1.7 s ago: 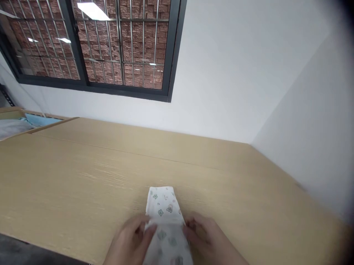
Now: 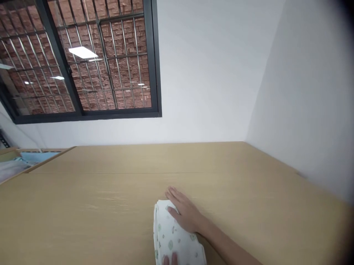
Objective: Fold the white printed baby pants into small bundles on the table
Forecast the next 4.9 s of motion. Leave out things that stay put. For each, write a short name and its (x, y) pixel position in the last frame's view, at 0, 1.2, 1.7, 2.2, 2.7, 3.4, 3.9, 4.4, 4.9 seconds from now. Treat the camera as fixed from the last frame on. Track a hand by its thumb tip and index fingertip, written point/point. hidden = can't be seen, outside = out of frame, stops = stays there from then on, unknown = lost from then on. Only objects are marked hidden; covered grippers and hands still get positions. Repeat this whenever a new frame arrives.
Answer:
white printed baby pants: (174, 237) (170, 212) (171, 212) (169, 211) (169, 205) (168, 210) (170, 207) (172, 208) (173, 208)
right hand: (169, 207)/(166, 192) (177, 207)/(172, 201) (178, 208)/(172, 201) (176, 214)/(176, 215) (174, 240)/(176, 228) (174, 208)/(181, 219) (178, 201)/(178, 203) (178, 199)/(174, 198) (179, 198)/(177, 199)

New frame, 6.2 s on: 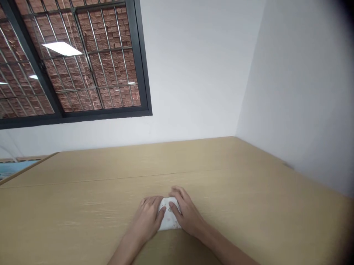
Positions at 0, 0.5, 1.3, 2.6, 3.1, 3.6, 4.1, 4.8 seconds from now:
white printed baby pants: (168, 214) (167, 213) (163, 209) (166, 207) (166, 209) (163, 204) (171, 213) (171, 214)
left hand: (163, 207)/(166, 201) (160, 207)/(162, 192) (165, 209)/(152, 193) (158, 227)/(166, 202) (157, 217)/(166, 209) (157, 198)/(154, 192) (164, 215)/(158, 196) (165, 215)/(162, 203)
right hand: (173, 202)/(169, 199) (167, 220)/(159, 206) (169, 219)/(169, 195) (173, 214)/(167, 200) (171, 212)/(167, 205) (171, 197)/(171, 197) unknown

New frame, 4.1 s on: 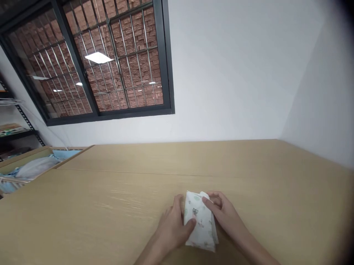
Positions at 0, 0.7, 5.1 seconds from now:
left hand: (192, 220)/(184, 198) (193, 220)/(188, 206) unknown

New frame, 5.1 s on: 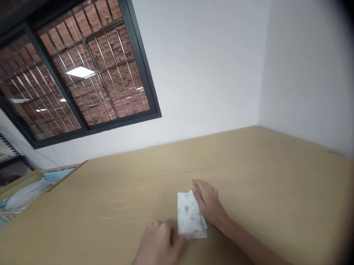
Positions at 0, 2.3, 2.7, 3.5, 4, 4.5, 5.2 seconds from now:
white printed baby pants: (191, 215) hidden hidden (180, 233) (186, 201) (187, 194) (185, 189)

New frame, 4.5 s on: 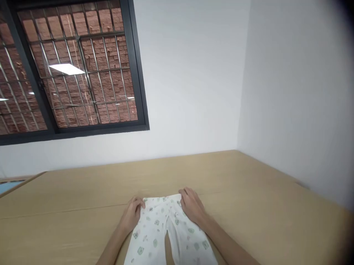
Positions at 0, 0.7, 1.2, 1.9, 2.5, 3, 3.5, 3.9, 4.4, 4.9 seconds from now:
white printed baby pants: (167, 228) (165, 222) (165, 221) (165, 220) (165, 221) (166, 222) (168, 225) (167, 226) (168, 230) (169, 234)
left hand: (140, 203)/(143, 207) (148, 210)/(146, 197) stops

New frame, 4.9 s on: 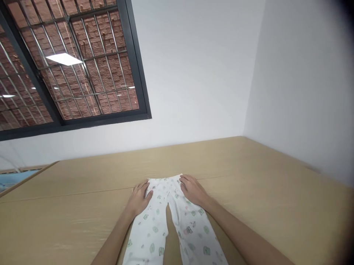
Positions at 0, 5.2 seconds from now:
white printed baby pants: (173, 213) (182, 236)
right hand: (182, 184)/(178, 182) (175, 204)/(175, 191)

